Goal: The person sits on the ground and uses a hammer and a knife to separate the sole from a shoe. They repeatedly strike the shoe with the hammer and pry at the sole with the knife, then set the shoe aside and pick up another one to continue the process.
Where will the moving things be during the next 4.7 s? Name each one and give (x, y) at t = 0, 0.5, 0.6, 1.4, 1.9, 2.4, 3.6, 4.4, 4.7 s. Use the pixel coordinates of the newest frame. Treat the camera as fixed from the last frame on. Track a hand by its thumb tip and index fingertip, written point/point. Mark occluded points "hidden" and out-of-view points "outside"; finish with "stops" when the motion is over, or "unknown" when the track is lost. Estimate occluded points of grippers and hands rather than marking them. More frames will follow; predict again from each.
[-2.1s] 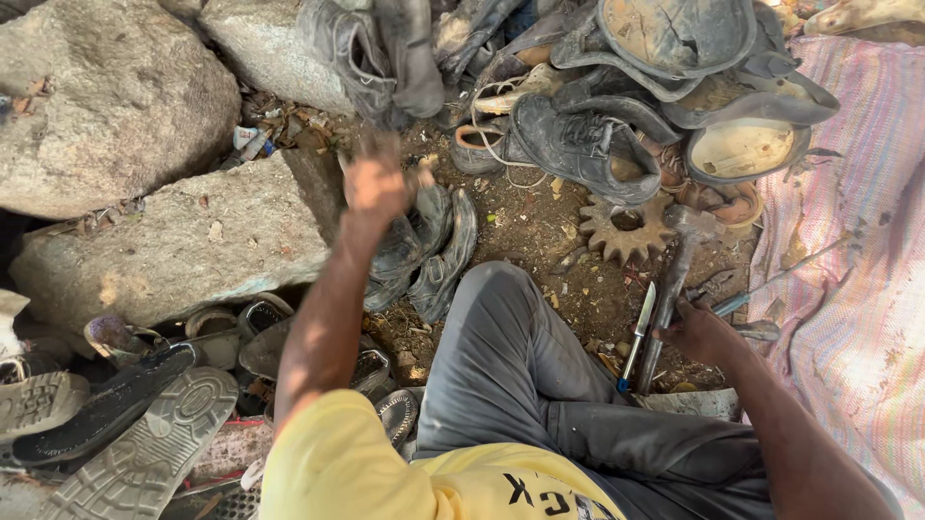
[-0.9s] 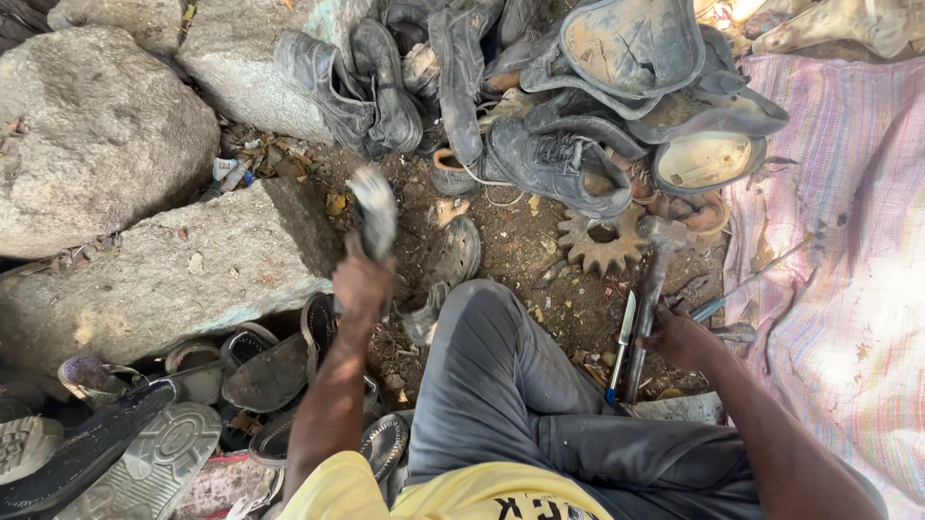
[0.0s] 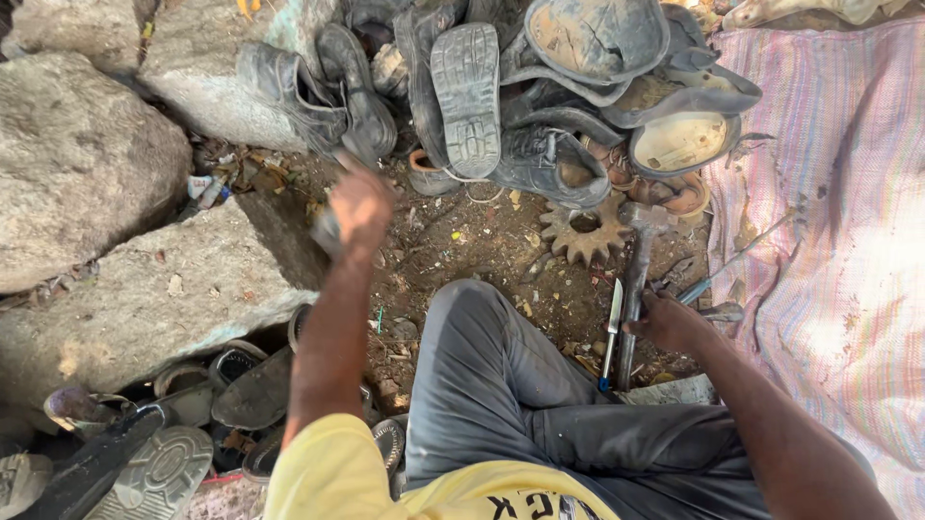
hammer: (637, 282) (637, 282) (637, 282) (637, 282) (637, 282) (637, 282) (637, 282) (684, 324) (690, 331)
saddle-shaped gray rubber piece: (596, 38) (596, 38) (596, 38) (596, 38) (596, 38) (596, 38) (619, 17) (553, 224) (561, 207)
gray boot with whitish toe: (467, 98) (467, 98) (467, 98) (467, 98) (433, 170) (471, 200) (312, 173) stops
black lace-up shoe: (546, 165) (560, 155) (557, 161) (403, 210) (398, 251) stops
left hand: (387, 177)/(349, 157) (600, 200)/(590, 160) (598, 210)/(585, 179) (327, 242)/(329, 244) (469, 252)/(449, 250) (443, 218)/(425, 175) (566, 17)/outside (518, 237)/(504, 223) (519, 227)/(508, 217)
right hand: (626, 327)/(647, 308) (630, 325)/(648, 315) (631, 325)/(649, 315) (627, 326)/(651, 306) (626, 317)/(658, 308) (629, 324)/(656, 296) (627, 314)/(652, 307) (662, 311)/(668, 320) (672, 324)/(670, 331)

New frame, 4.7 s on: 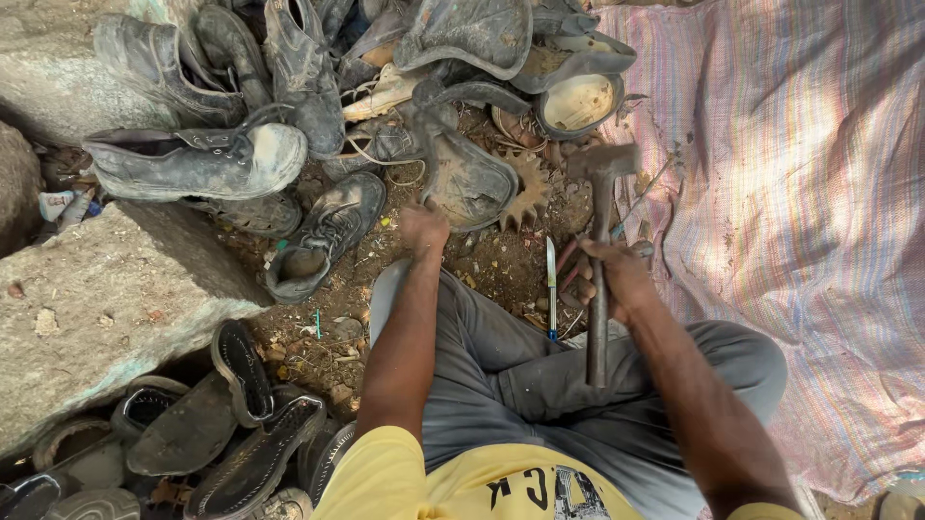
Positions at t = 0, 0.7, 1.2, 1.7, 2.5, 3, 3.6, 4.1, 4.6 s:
hammer: (600, 246) (545, 248) (667, 123) (549, 201) (603, 183) (639, 172) (734, 125) (586, 174) (634, 144)
saddle-shaped gray rubber piece: (465, 176) (466, 183) (469, 180) (459, 163) (463, 160) (459, 163) (466, 158) (466, 147) (461, 153)
left hand: (429, 202)/(417, 195) (465, 176)/(425, 151) (464, 177)/(432, 149) (460, 180)/(432, 152) (442, 168)/(415, 144) (438, 170)/(412, 148) (450, 177)/(412, 144) (448, 151)/(425, 126) (435, 160)/(420, 139)
right hand: (585, 243)/(584, 250) (529, 243)/(543, 263) (615, 181)/(603, 205) (545, 215)/(564, 245) (596, 186)/(595, 214) (539, 215)/(552, 222) (728, 136)/(682, 138) (583, 183)/(585, 215) (589, 203)/(571, 207)

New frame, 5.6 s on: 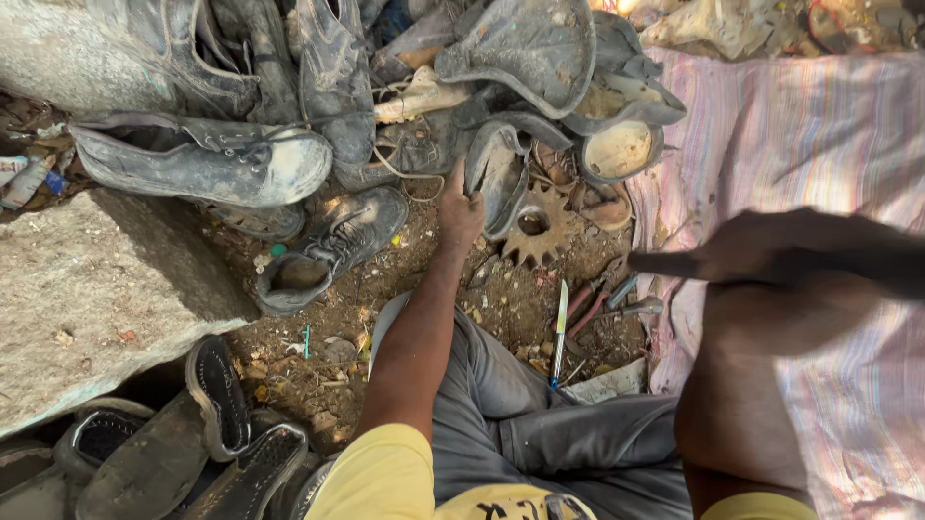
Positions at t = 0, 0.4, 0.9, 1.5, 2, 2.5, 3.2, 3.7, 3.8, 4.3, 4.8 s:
hammer: (838, 267) (552, 265) (792, 279) (838, 240) (593, 254) (554, 253) (567, 282) (589, 360) stops
saddle-shaped gray rubber piece: (499, 176) (491, 154) (499, 174) (497, 178) (499, 171) (492, 159) (490, 202) (517, 252) (521, 246) (535, 240) (535, 250)
left hand: (477, 183)/(458, 147) (472, 186)/(454, 146) (481, 177)/(459, 144) (471, 190)/(454, 150) (472, 185)/(452, 148) (467, 183)/(450, 147) (456, 223)/(444, 176) (452, 244)/(451, 226) (452, 240)/(456, 226) (470, 254)/(470, 228) (502, 264)/(454, 211)
right hand: (805, 284)/(743, 249) (538, 263)/(547, 282) (637, 227)/(620, 237) (838, 272)/(787, 266) (591, 263)/(585, 284) (551, 250)/(554, 269) (559, 275)/(567, 282) (546, 266)/(570, 237) (553, 269)/(583, 231) (559, 265)/(599, 224) (549, 276)/(564, 239)

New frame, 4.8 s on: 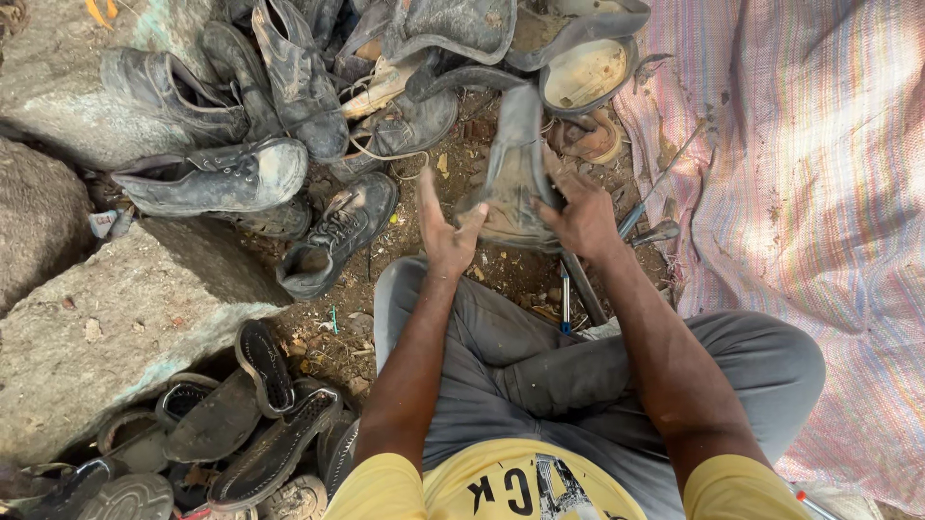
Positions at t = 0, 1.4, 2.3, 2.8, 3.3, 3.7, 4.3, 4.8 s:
hammer: (574, 269) (574, 269) (541, 182) (530, 175) (639, 100) (573, 92) (543, 159) (552, 145)
saddle-shaped gray rubber piece: (513, 185) (497, 157) (475, 136) (486, 133) (494, 135) stops
left hand: (488, 206)/(431, 166) (457, 187)/(449, 160) (481, 190)/(453, 170) (463, 190)/(455, 161) (464, 187)/(461, 165) stops
right hand: (529, 205)/(539, 167) (550, 169)/(562, 142) (545, 198)/(552, 223) (542, 185)/(548, 215) (598, 139)/(621, 148) (600, 141)/(593, 171) (562, 169)/(565, 203) (545, 172)/(561, 200)

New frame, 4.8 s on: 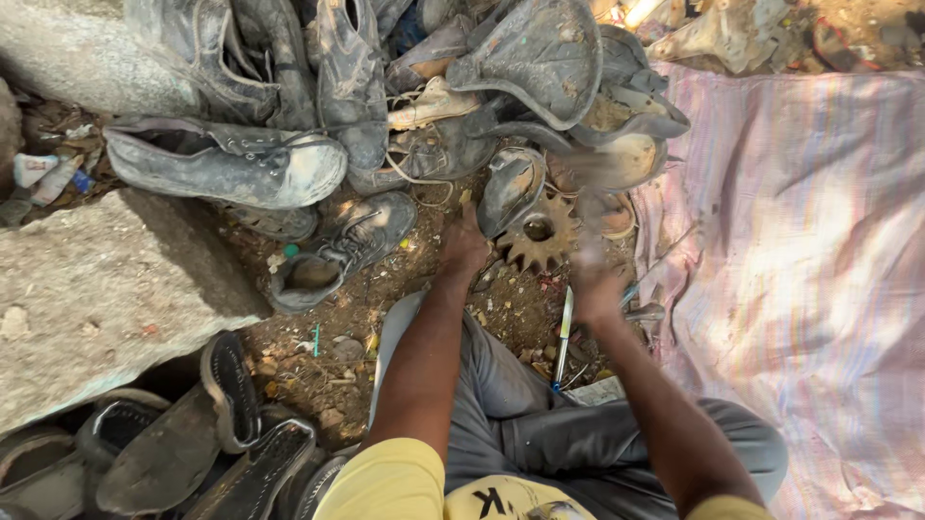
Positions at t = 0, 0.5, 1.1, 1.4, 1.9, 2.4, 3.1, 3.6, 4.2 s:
hammer: (591, 231) (842, 236) (651, 232) (817, 205) (578, 281) (583, 325) stops
saddle-shaped gray rubber piece: (510, 189) (507, 187) (513, 187) (512, 188) (497, 164) (544, 237) (544, 242) (543, 252) (532, 247)
left hand: (472, 234)/(471, 205) (470, 234)/(472, 208) (476, 232)/(476, 209) (477, 234)/(474, 203) (487, 229)/(473, 206) (506, 264)/(501, 238) (515, 221)/(502, 241) (514, 232)/(495, 233) (506, 224)/(492, 225)
right hand: (568, 248)/(572, 276) (789, 230)/(771, 231) (653, 257)/(637, 295) (690, 229)/(671, 233) (574, 287)/(570, 313) (589, 218)/(595, 206) (620, 228)/(597, 245) (561, 235)/(581, 217) (571, 236)/(577, 246)

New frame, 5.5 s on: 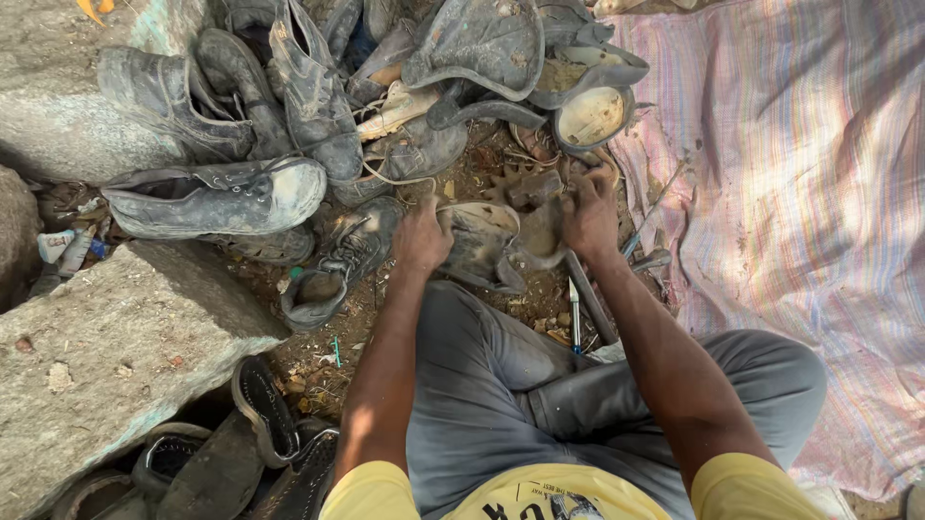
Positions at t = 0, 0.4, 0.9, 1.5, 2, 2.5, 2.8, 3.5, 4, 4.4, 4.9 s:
saddle-shaped gray rubber piece: (481, 246) (484, 245) (475, 230) (465, 227) (450, 204) (450, 213) (450, 213) (452, 195) (498, 209) (504, 199) (505, 191)
torn gray rubber fragment: (543, 231) (535, 187) (532, 200) (542, 279) (583, 359) (560, 205) (541, 220) hidden hidden hidden hidden
left hand: (447, 212)/(435, 207) (496, 182)/(476, 198) (471, 161)/(466, 199) (460, 161)/(465, 200) (426, 150)/(429, 175) (535, 237)/(532, 243) (545, 253)/(546, 259) (494, 202)/(480, 213) (515, 229)/(509, 234) (526, 208)/(504, 223) (535, 271)/(520, 249)
right hand: (565, 199)/(569, 182) (527, 230)/(527, 217) (510, 255)/(519, 257) (510, 296)/(517, 304) (580, 389)/(596, 396) (573, 264)/(567, 238) (587, 275)/(586, 259) outside (506, 283)/(514, 265) (519, 244)/(508, 269) (549, 226)/(522, 240)

